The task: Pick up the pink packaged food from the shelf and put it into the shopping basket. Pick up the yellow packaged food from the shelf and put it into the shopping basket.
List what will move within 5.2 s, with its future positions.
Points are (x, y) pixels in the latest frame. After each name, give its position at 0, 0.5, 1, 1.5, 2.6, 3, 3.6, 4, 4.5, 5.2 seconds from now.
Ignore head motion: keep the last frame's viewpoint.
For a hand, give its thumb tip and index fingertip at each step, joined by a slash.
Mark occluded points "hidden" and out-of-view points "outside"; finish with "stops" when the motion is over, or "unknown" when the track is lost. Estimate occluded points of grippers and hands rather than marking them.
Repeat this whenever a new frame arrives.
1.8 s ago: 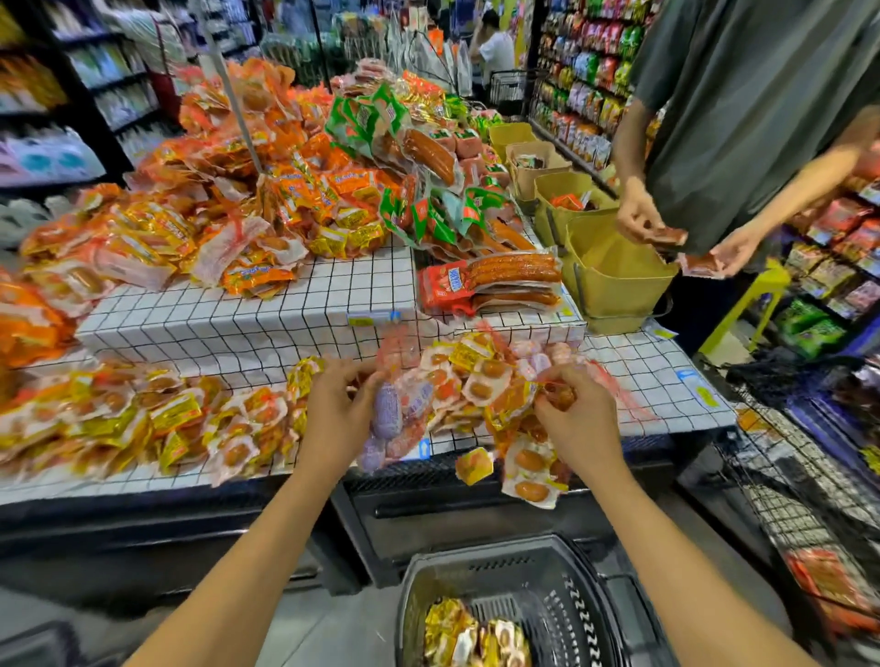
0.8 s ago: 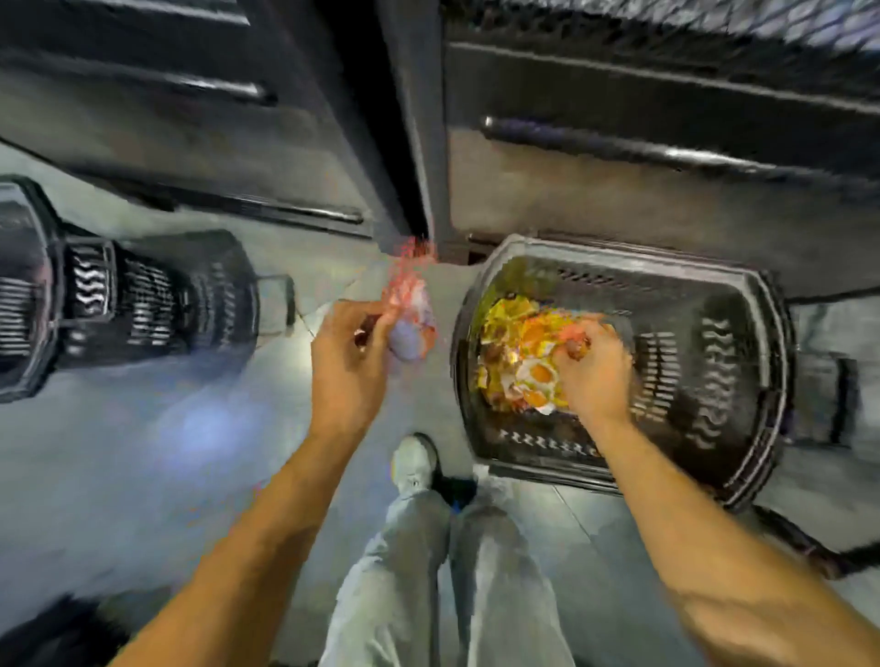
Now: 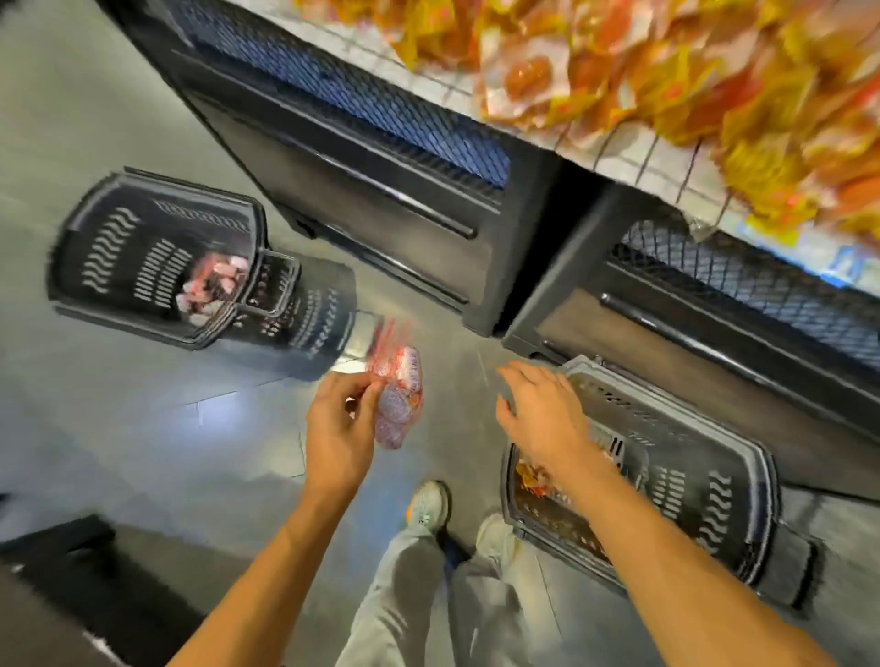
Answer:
red mesh bag of pink sausages: (396, 392) (106, 344) (22, 323) (104, 275) (266, 282) (262, 299) (262, 299) hidden hidden hidden
left hand: (376, 383)/(383, 386) outside outside outside (219, 268)/(225, 263) (76, 209)/(86, 212) outside outside outside outside
right hand: (504, 400)/(503, 371) (208, 313)/(203, 285) (88, 224)/(80, 205) (128, 159)/(119, 154) (232, 215)/(202, 188) (143, 155)/(143, 153) outside outside outside outside

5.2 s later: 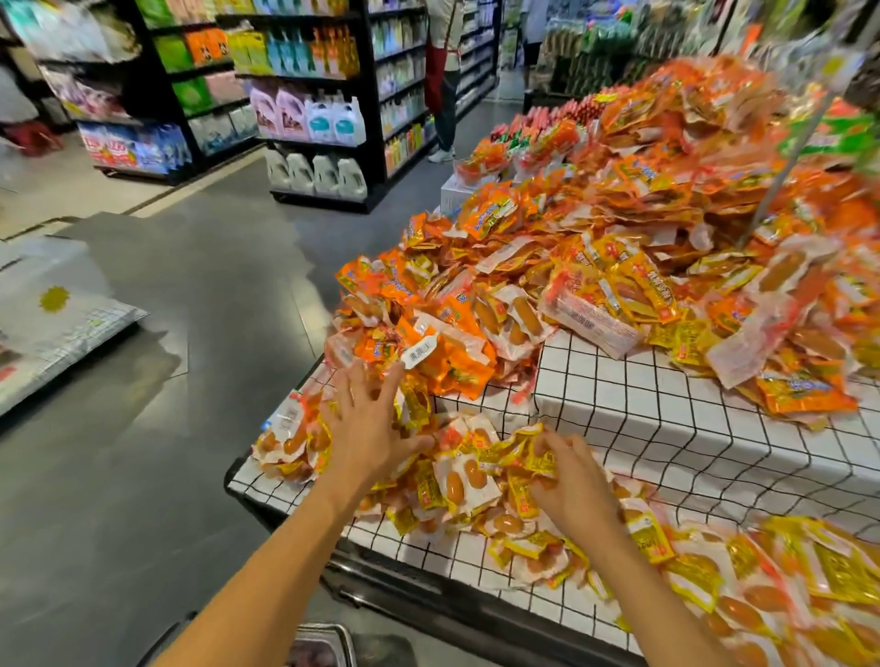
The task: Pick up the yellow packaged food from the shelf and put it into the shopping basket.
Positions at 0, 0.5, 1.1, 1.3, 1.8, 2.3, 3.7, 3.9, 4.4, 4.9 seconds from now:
tagged mesh bag of yellow snack packets: (392, 426) (392, 433) (392, 422) (410, 428) (411, 443) (427, 434) outside outside outside outside
mesh bag of yellow snack packets: (533, 481) (533, 481) (533, 481) (547, 504) (531, 503) (582, 454) outside outside outside outside
left hand: (436, 437)/(399, 363) (411, 428)/(383, 389) (412, 401)/(378, 370) (432, 415)/(397, 382) (432, 433)/(401, 401) (444, 421)/(414, 387) outside outside outside outside
right hand: (531, 486)/(533, 456) (563, 472)/(559, 446) (598, 427)/(597, 423) (552, 446)/(552, 428) (525, 469)/(530, 460) (609, 412)/(606, 412) unknown

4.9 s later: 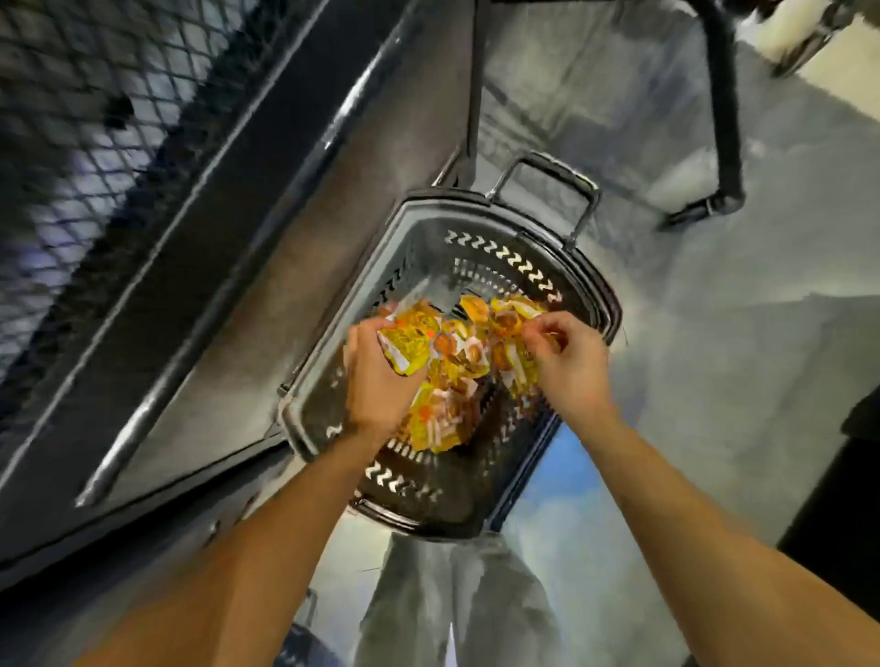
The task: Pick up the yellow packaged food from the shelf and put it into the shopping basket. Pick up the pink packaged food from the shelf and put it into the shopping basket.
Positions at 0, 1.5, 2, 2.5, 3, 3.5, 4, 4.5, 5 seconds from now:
mesh bag of yellow snack packets: (517, 344) (475, 315) (475, 315) (475, 315) (475, 315) (475, 315) (475, 315) (475, 315) hidden

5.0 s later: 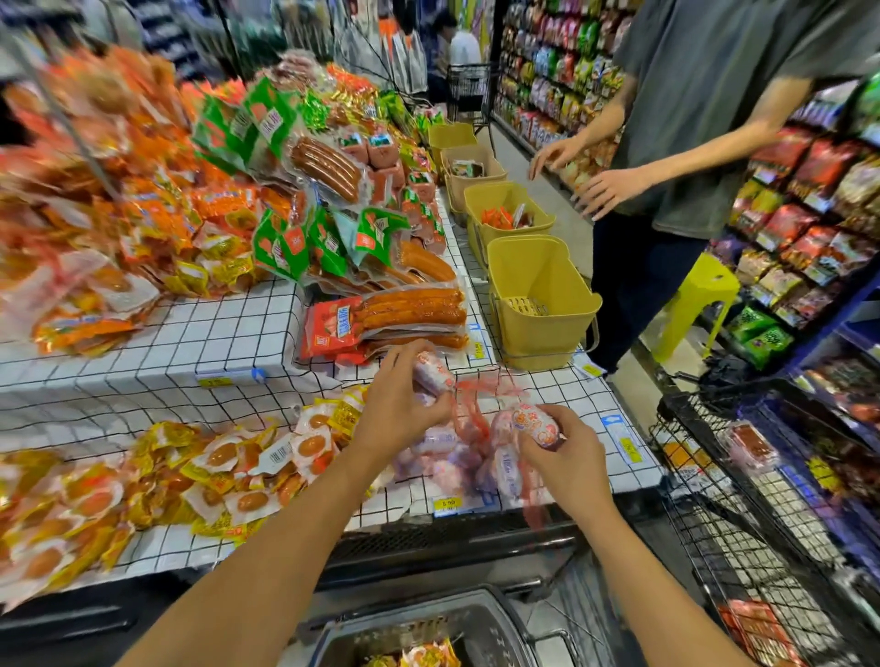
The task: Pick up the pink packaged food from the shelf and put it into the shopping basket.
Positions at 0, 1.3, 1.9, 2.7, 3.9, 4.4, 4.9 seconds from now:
red mesh bag of pink sausages: (520, 447) (470, 446) (466, 446) (444, 459) (156, 513) outside outside
red mesh bag of pink sausages: (437, 406) (330, 384) (336, 388) (258, 400) outside hidden hidden
left hand: (447, 392)/(432, 345) (333, 367)/(311, 312) (343, 363)/(320, 302) (269, 375)/(246, 322) outside unknown
right hand: (522, 437)/(533, 412) (461, 435)/(472, 413) (442, 435)/(458, 413) (403, 440)/(409, 404) outside outside outside

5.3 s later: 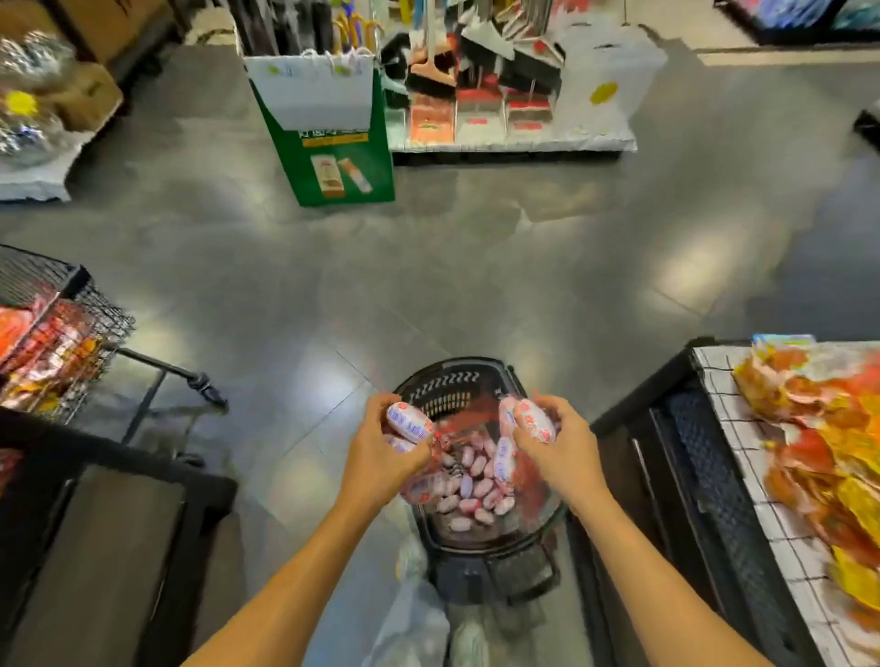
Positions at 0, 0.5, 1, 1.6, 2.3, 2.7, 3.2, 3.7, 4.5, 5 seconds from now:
red mesh bag of pink sausages: (520, 440) (508, 450) (490, 452) (487, 477) (487, 477) hidden hidden hidden hidden hidden
red mesh bag of pink sausages: (415, 447) (449, 428) (449, 454) (467, 450) (467, 450) hidden hidden hidden hidden hidden
left hand: (432, 446)/(410, 412) (460, 430)/(442, 409) (457, 460)/(443, 446) (465, 406)/(459, 406) (648, 412)/(662, 401) outside unknown
right hand: (517, 429)/(528, 408) (498, 422)/(502, 404) (484, 436)/(484, 423) (517, 402)/(515, 396) (780, 505)/(802, 484) outside unknown

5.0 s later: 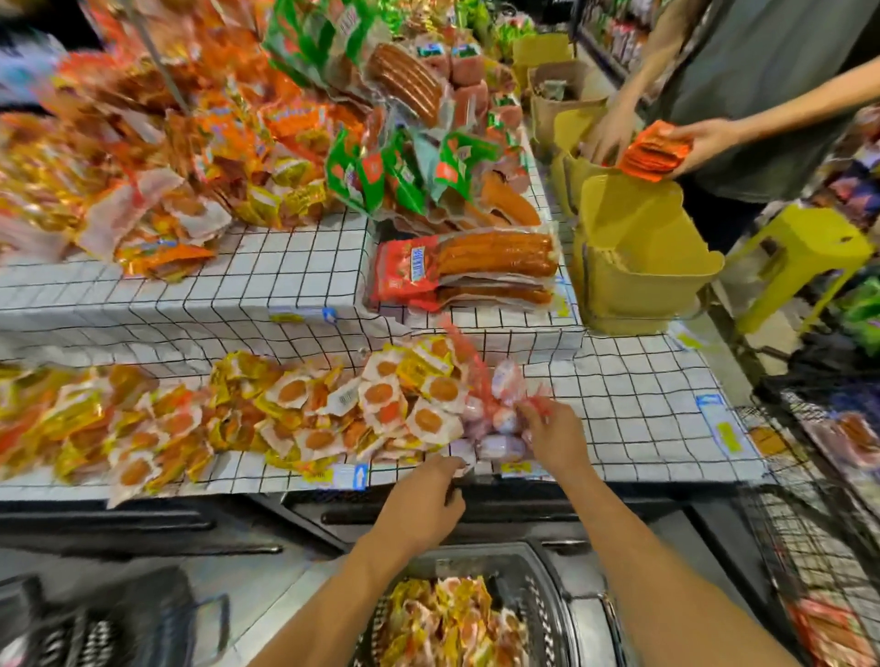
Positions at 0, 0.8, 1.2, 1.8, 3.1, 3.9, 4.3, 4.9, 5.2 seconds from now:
red mesh bag of pink sausages: (506, 415) (563, 420) (566, 422) (575, 441) outside outside outside outside outside
red mesh bag of pink sausages: (470, 408) (495, 408) (489, 393) (515, 419) outside hidden outside outside outside
left hand: (462, 485)/(468, 454) (489, 439)/(485, 394) (497, 407)/(487, 402) (512, 372)/(507, 396) outside unknown
right hand: (523, 403)/(520, 420) (605, 412)/(589, 424) (604, 414)/(588, 428) (603, 384)/(593, 401) outside outside outside outside outside

